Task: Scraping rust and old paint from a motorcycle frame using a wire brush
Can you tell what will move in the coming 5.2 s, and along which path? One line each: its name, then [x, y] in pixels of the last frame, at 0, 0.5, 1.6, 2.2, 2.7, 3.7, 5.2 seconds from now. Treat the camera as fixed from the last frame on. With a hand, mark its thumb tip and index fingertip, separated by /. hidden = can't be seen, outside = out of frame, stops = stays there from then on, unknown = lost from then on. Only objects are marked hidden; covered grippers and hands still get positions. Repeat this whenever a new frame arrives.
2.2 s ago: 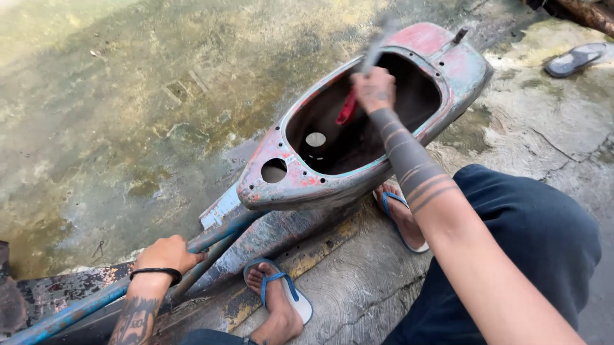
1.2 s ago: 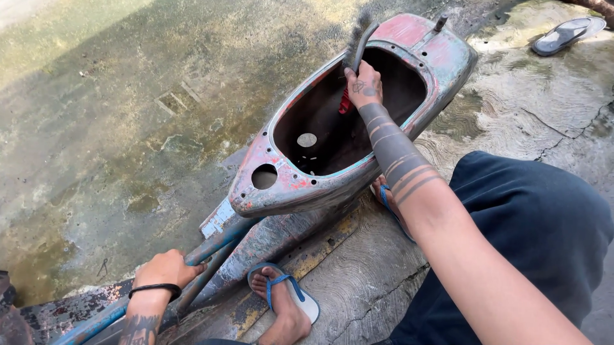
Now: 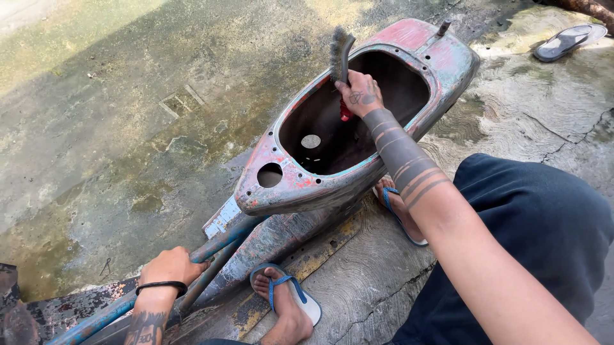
wire brush with red handle: [341, 71] [334, 76] [346, 66] [326, 76] [337, 68] [331, 74] outside
right hand: [337, 83]/[343, 85] [331, 88]/[335, 88] [345, 76]/[348, 77] [330, 87]/[335, 83] [335, 82]/[338, 82] [333, 87]/[341, 86] outside

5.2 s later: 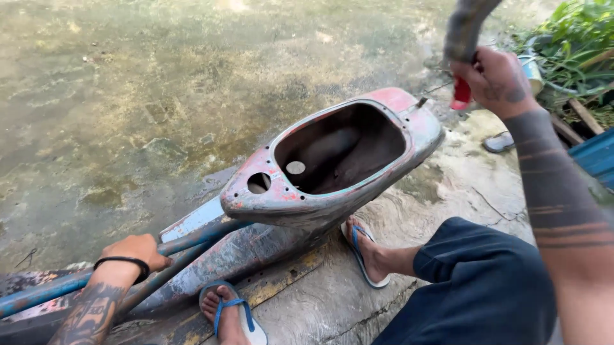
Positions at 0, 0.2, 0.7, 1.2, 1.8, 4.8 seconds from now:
wire brush with red handle: [463, 43] [465, 103] [419, 149] [415, 150] [430, 142] [448, 135]
left hand: [171, 259]/[147, 265] [169, 261]/[143, 266] [163, 268]/[130, 273] [167, 276]/[135, 282] [176, 264]/[141, 275] unknown
right hand: [453, 63]/[458, 73] [466, 113]/[478, 115] [441, 146]/[447, 155] [426, 151]/[436, 166] [432, 147]/[443, 164] [451, 136]/[463, 143]

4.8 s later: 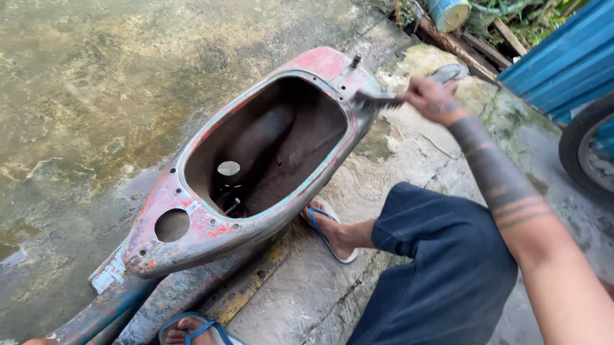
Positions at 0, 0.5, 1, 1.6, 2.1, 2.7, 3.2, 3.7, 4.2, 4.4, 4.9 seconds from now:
wire brush with red handle: [391, 100] [377, 105] [371, 152] [316, 187] [360, 168] [194, 233] [197, 180] [171, 194] [172, 192] [175, 193] [174, 198]
right hand: [395, 101]/[409, 105] [388, 104]/[404, 110] [412, 147]/[401, 141] [345, 199]/[337, 200] [366, 172]/[369, 167] [211, 224]/[219, 211] [215, 182]/[223, 171] [196, 206]/[195, 190] [193, 196]/[196, 185] stops

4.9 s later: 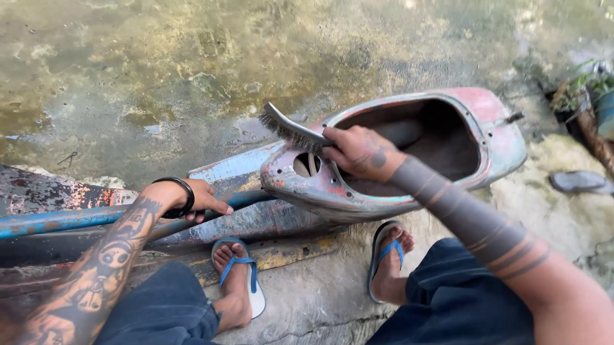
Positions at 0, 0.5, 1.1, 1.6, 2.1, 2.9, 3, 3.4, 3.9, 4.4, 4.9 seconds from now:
wire brush with red handle: [313, 139] [313, 134] [317, 133] [319, 134] [320, 133] [323, 131] [325, 133] [319, 134] [319, 132] [318, 128] [322, 133]
right hand: [328, 149]/[331, 142] [325, 148]/[331, 143] [330, 149]/[341, 145] [330, 148]/[341, 146] [334, 149]/[345, 146] [336, 147]/[346, 145] [337, 149]/[346, 148] [334, 151]/[343, 148] stops

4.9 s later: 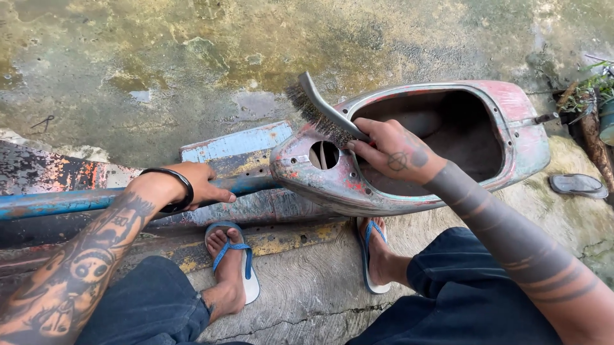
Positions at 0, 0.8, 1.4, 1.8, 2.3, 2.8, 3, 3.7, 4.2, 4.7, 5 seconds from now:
wire brush with red handle: [342, 123] [359, 136] [354, 137] [337, 128] [337, 123] [387, 53] [489, 163] [454, 285] [339, 157] [414, 235] [341, 165]
left hand: [233, 194]/[212, 179] [234, 195]/[212, 182] [234, 196]/[212, 178] [235, 197]/[212, 186] [235, 193]/[213, 180] [235, 200]/[213, 184] [236, 196]/[214, 171] [234, 198]/[209, 192] [232, 198]/[205, 193] [233, 197]/[210, 170] [232, 196]/[209, 171]
right hand: [352, 142]/[362, 143] [370, 149]/[382, 151] [366, 149]/[372, 146] [348, 141]/[354, 135] [348, 140]/[356, 135] [389, 98]/[400, 103] [482, 186]/[479, 204] [463, 304]/[461, 305] [356, 183]/[361, 175] [434, 258]/[444, 257] [352, 187]/[365, 184]

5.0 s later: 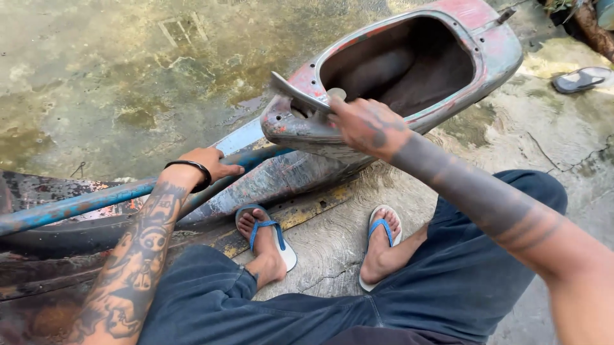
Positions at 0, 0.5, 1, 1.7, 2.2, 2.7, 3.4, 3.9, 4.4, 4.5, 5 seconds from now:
wire brush with red handle: [319, 106] [390, 130] [424, 133] [422, 89] [331, 111] [438, 182] [434, 178] [429, 178] stops
left hand: [242, 169]/[217, 157] [243, 170]/[220, 160] [244, 170]/[222, 161] [242, 169]/[220, 169] [240, 170]/[220, 162] [239, 164]/[222, 116] [315, 161]/[326, 120] [319, 159]/[333, 121] [320, 160]/[331, 124] [322, 159]/[334, 122] [324, 157]/[334, 122]
right hand: [334, 122]/[345, 117] [417, 135]/[412, 131] [434, 144]/[443, 139] [433, 119]/[432, 98] [347, 123]/[352, 116] [443, 190]/[453, 207] [436, 191]/[426, 187] [429, 191]/[419, 187] stops

